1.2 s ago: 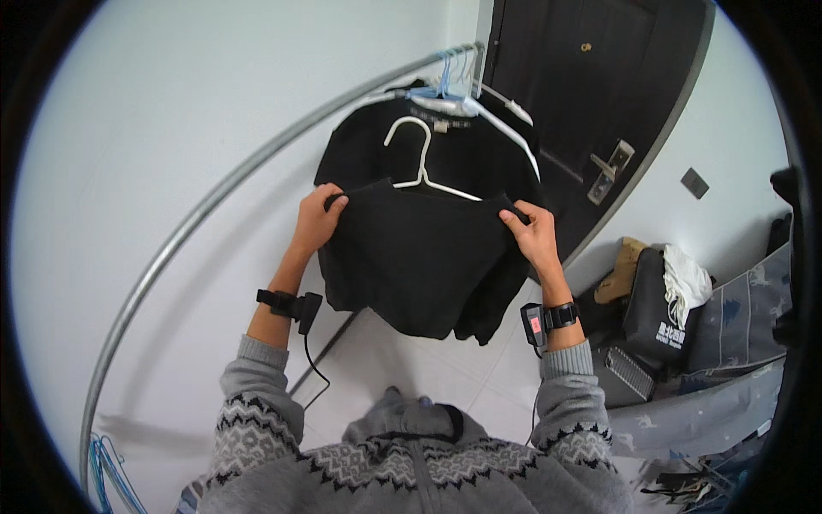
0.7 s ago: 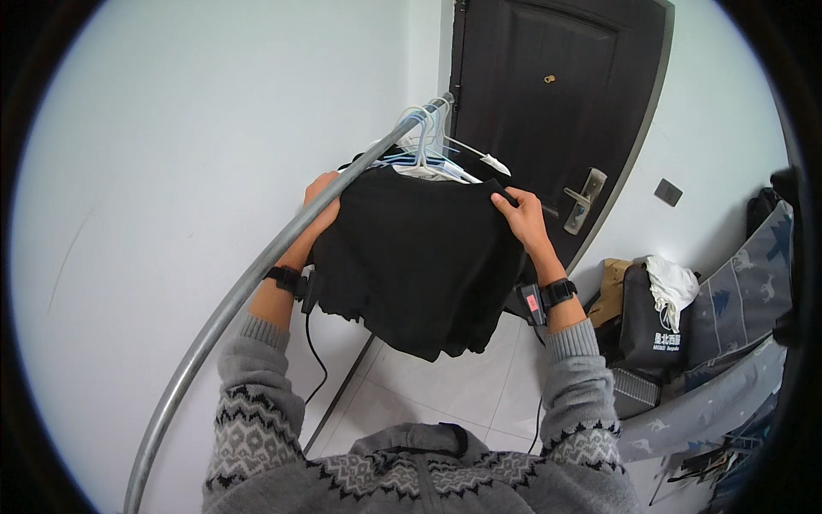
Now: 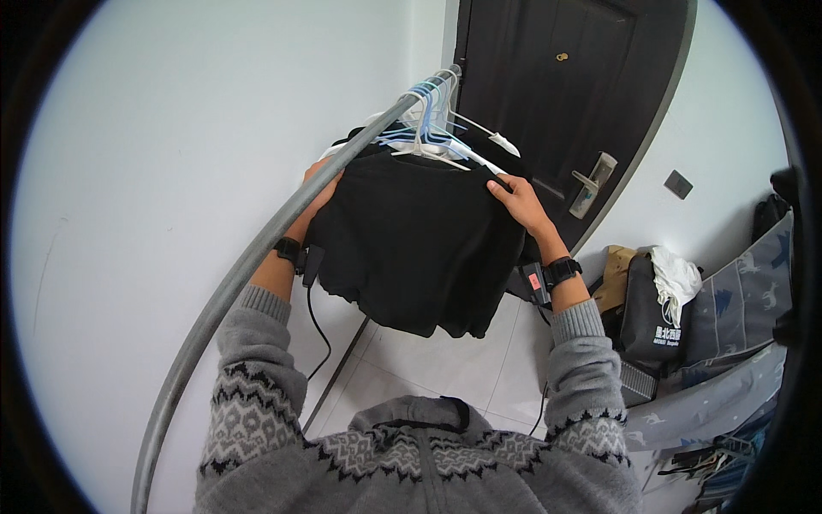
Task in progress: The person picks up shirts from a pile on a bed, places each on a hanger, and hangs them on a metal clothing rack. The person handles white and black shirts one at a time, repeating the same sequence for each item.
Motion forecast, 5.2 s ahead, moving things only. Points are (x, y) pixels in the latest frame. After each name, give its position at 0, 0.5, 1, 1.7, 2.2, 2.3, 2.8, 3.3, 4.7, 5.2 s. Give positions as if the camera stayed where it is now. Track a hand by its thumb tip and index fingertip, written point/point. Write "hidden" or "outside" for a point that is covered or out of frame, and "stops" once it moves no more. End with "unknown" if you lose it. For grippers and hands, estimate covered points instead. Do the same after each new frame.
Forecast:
black shirt: (414, 242) (419, 249) (330, 289) stops
left hand: (342, 168)/(343, 165) (325, 183)/(329, 171) (340, 234)/(339, 220) outside outside outside outside outside outside outside
right hand: (489, 183)/(494, 190) (526, 202)/(522, 190) (522, 224)/(518, 217) (351, 390)/(348, 392) (272, 479)/(276, 484) (273, 499)/(278, 504) outside outside outside outside

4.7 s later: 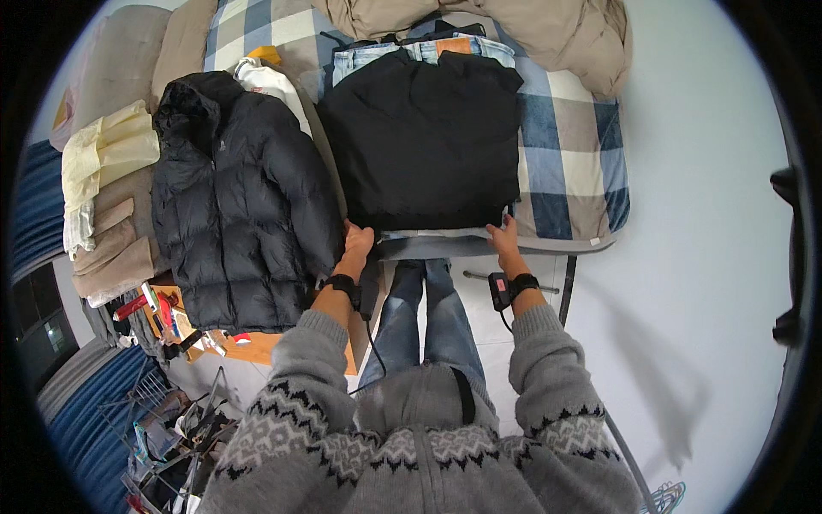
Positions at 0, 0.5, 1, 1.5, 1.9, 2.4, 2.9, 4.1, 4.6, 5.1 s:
black shirt: (424, 144) (430, 142) (478, 146) (544, 195) (578, 318) (563, 442) (555, 450) (557, 459) (541, 471) (511, 501)
left hand: (369, 229)/(344, 217) (373, 214)/(354, 206) (396, 174)/(386, 150) (408, 74)/(407, 58) (555, 152)/(586, 154) (646, 359)/(646, 363) (627, 411)/(628, 411) (629, 418)/(629, 418) (604, 435)/(605, 434) (562, 464)/(564, 463)
right hand: (486, 224)/(498, 215) (510, 215)/(513, 207) (586, 179)/(586, 166) (643, 247)/(646, 240) (617, 361)/(618, 351) (553, 436)/(553, 429) outside outside outside outside

